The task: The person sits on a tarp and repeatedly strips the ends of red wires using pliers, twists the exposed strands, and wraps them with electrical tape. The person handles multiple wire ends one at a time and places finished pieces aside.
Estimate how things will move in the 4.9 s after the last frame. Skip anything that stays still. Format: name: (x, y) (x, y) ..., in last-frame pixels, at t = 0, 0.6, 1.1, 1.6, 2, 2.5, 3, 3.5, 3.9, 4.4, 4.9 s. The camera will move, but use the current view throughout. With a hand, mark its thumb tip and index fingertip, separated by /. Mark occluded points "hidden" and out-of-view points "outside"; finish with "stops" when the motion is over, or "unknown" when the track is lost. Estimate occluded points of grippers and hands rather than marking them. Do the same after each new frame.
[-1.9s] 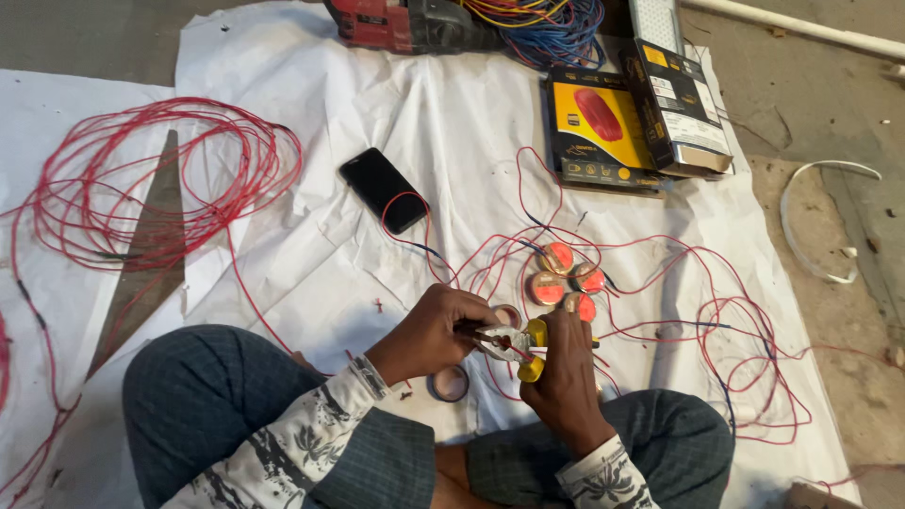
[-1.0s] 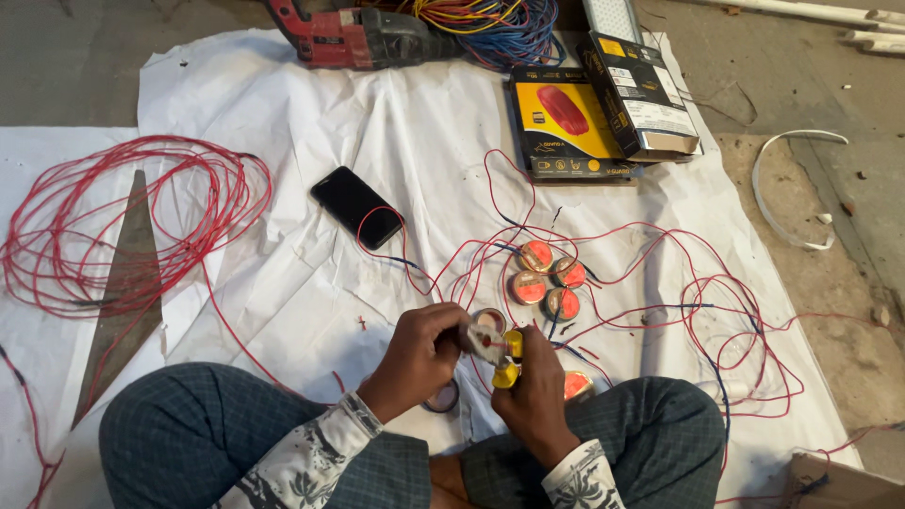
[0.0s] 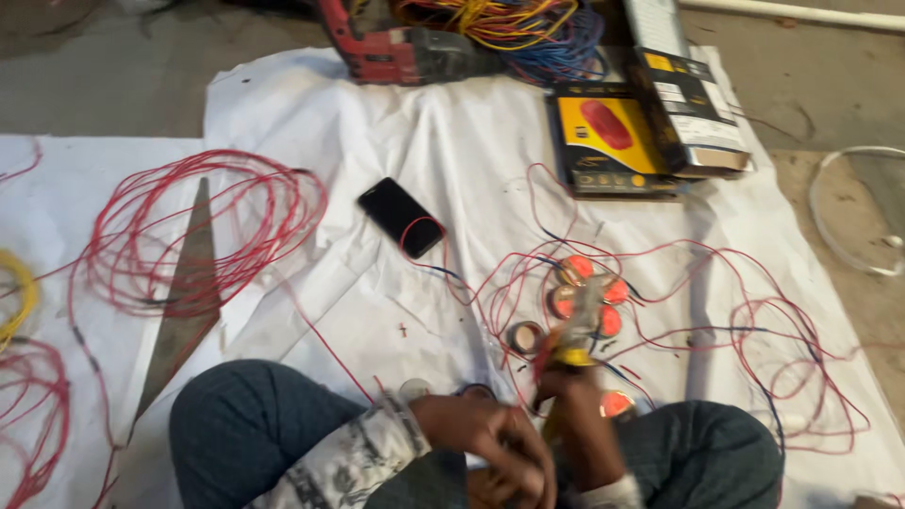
yellow and black pliers: (573, 351) (500, 357) (508, 374) (511, 369) (588, 343) (540, 356) (518, 350) (500, 364) (503, 369) (574, 355) (571, 353)
coiled red wire: (205, 235) (179, 244) (196, 239) (202, 242) (215, 237) (239, 240) (251, 232) (224, 242) (215, 244) (200, 238) (211, 243)
left hand: (534, 495)/(540, 502) (476, 308)/(477, 287) (502, 369)/(498, 338) (505, 356)/(479, 337) (463, 351)/(436, 255) (555, 415)/(563, 418) (560, 339)/(557, 284) (517, 317)/(505, 298) (488, 360)/(487, 343) (486, 332)/(473, 300) (470, 324)/(464, 318)
right hand: (540, 377)/(548, 362) (492, 393)/(491, 346) (501, 410)/(488, 362) (498, 407)/(492, 375) (578, 372)/(590, 331) (530, 384)/(545, 327) (495, 369)/(507, 340) (485, 378)/(488, 349) (488, 413)/(489, 349) (556, 378)/(558, 337) (546, 377)/(546, 350)

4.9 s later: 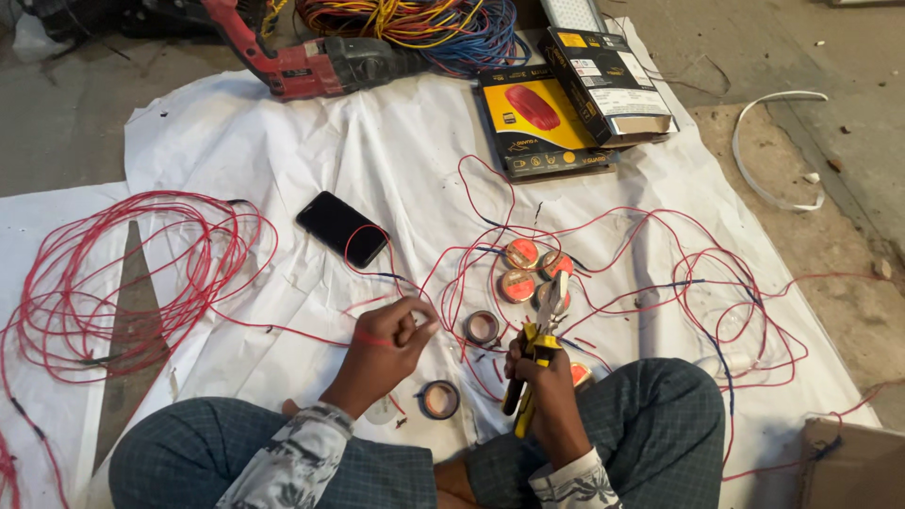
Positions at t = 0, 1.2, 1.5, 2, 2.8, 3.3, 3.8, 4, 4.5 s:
yellow and black pliers: (540, 344) (592, 338) (596, 339) (571, 343) (628, 340) (563, 339) (620, 336) (672, 340) (773, 320)
left hand: (433, 328)/(427, 323) (446, 281)/(437, 265) (371, 260)/(368, 245) (484, 378)/(500, 368) (162, 245)/(191, 254) (371, 320)/(383, 305) (396, 364)/(404, 361) (276, 295)/(281, 289) (256, 284)/(263, 299)
right hand: (518, 371)/(517, 344) (570, 359)/(578, 333) (574, 360)/(582, 333) (552, 346)/(549, 339) (615, 328)/(617, 321) (537, 339)/(536, 330) (594, 331)/(599, 329) (657, 327)/(661, 323) (750, 309)/(751, 315)

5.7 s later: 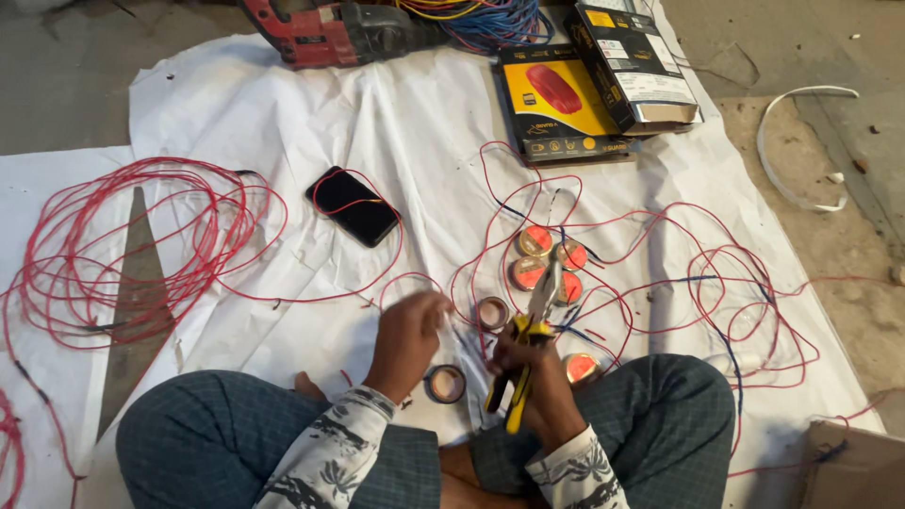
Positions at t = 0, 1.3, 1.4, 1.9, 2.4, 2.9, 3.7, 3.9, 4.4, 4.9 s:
yellow and black pliers: (530, 331) (480, 361) (480, 362) (497, 356) (493, 363) (496, 372) (490, 362) (574, 337) (591, 298) (592, 311)
left hand: (441, 300)/(448, 302) (457, 323)/(459, 318) (458, 322)/(458, 319) (464, 369)/(461, 377) (481, 320)/(479, 303) (473, 358)/(450, 366) (480, 324)/(451, 352) (403, 293)/(388, 333) (455, 321)/(444, 279) (441, 320)/(442, 254)
right hand: (504, 347)/(507, 333) (461, 397)/(460, 372) (460, 398)/(460, 372) (485, 382)/(484, 348) (480, 399)/(474, 362) (498, 419)/(472, 360) (467, 404)/(464, 377) (552, 342)/(556, 324) (570, 306)/(611, 282) (474, 346)/(470, 337)

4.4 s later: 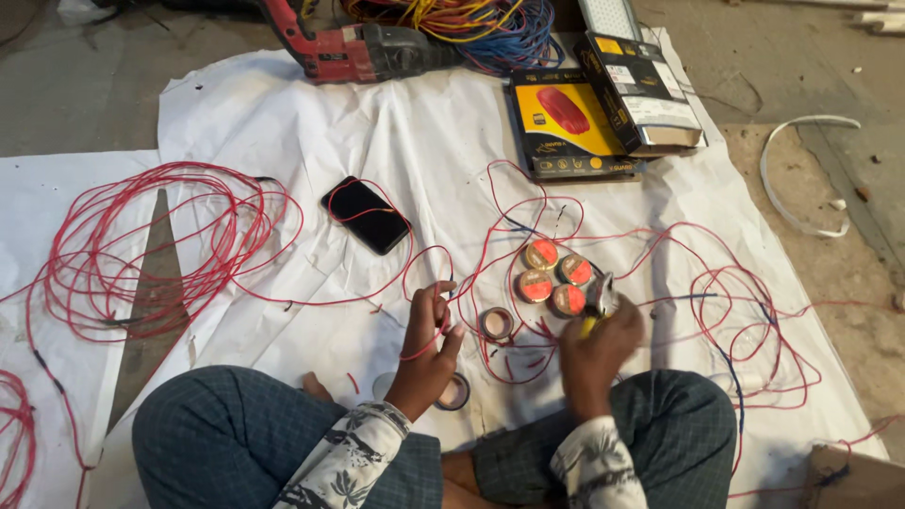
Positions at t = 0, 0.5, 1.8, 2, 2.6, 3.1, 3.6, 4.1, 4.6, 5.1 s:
coiled red wire: (171, 252) (171, 252) (171, 252) (176, 253) (209, 248) (169, 247) (167, 249) (174, 246) stops
left hand: (461, 329)/(452, 287) (447, 327)/(451, 262) (419, 293)/(430, 257) (349, 225)/(350, 198) (457, 345)/(485, 333) (479, 325)/(483, 322) (470, 327)/(465, 326) (481, 339)/(482, 342) (485, 345)/(478, 350) (490, 355)/(488, 361)
right hand: (572, 321)/(613, 299) (478, 354)/(475, 344) (523, 327)/(508, 327) (541, 323)/(528, 324) (523, 330)/(515, 324) (512, 345)/(505, 323) (492, 352)/(481, 332) (495, 345)/(491, 338) (495, 350)/(492, 345) (505, 352)/(502, 351)

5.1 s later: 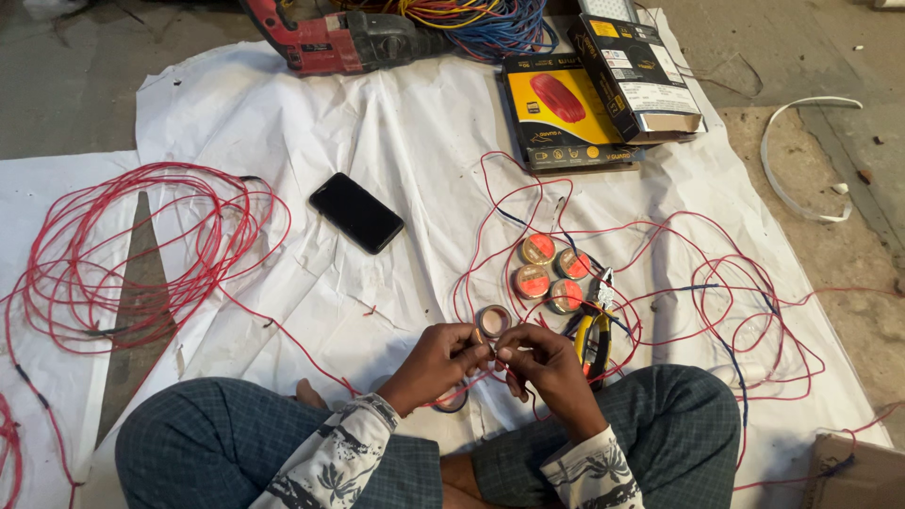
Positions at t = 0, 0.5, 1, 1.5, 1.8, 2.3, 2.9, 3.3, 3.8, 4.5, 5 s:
coiled red wire: (154, 256) (165, 259) (177, 259) (162, 259) (165, 259) (162, 261) (152, 264) (154, 263) (146, 263) (141, 263) (148, 265)
right hand: (503, 349)/(500, 348) (506, 354)/(502, 361) (496, 351)/(495, 347) (498, 368)/(497, 356) (500, 362)/(497, 360) (493, 371)/(497, 354) (504, 375)/(503, 362) (505, 389)/(506, 362) (516, 373)/(526, 348) (502, 394)/(505, 353) (513, 376)/(508, 383)

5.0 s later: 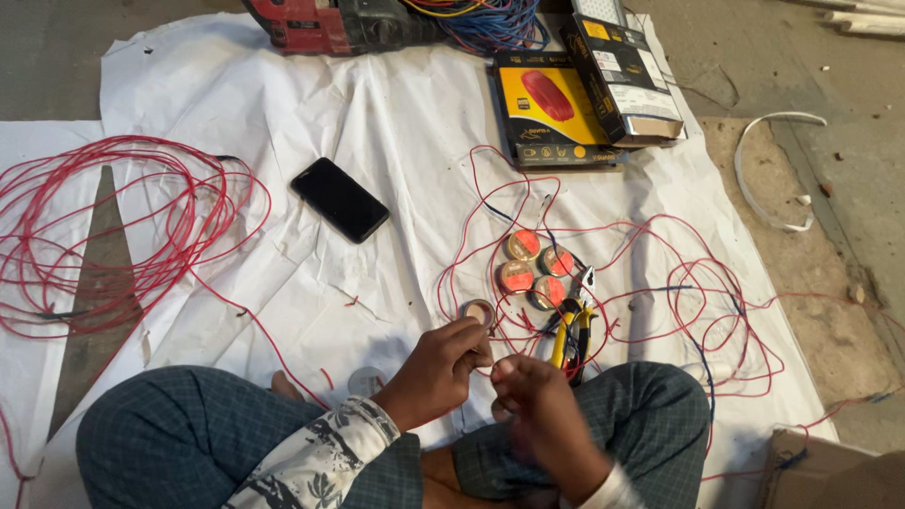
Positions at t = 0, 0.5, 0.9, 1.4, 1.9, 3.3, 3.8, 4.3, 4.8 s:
coiled red wire: (130, 238) (130, 237) (129, 237) (124, 234) (129, 237) (134, 237) (139, 239) (148, 242) (154, 235)
left hand: (474, 358)/(479, 356) (476, 356)/(478, 351) (470, 358)/(480, 350) (481, 371)/(479, 368) (485, 357)/(480, 353) (480, 364)/(490, 360) (483, 372)/(491, 379) (487, 400)/(476, 380) (488, 388)/(494, 395)
right hand: (499, 367)/(493, 374) (494, 381)/(501, 370) (497, 387)/(495, 366) (500, 381)/(490, 374) (509, 380)/(500, 369) (502, 375)/(500, 376) (502, 380)/(497, 398) (493, 394)/(499, 401) (523, 411)/(502, 379)

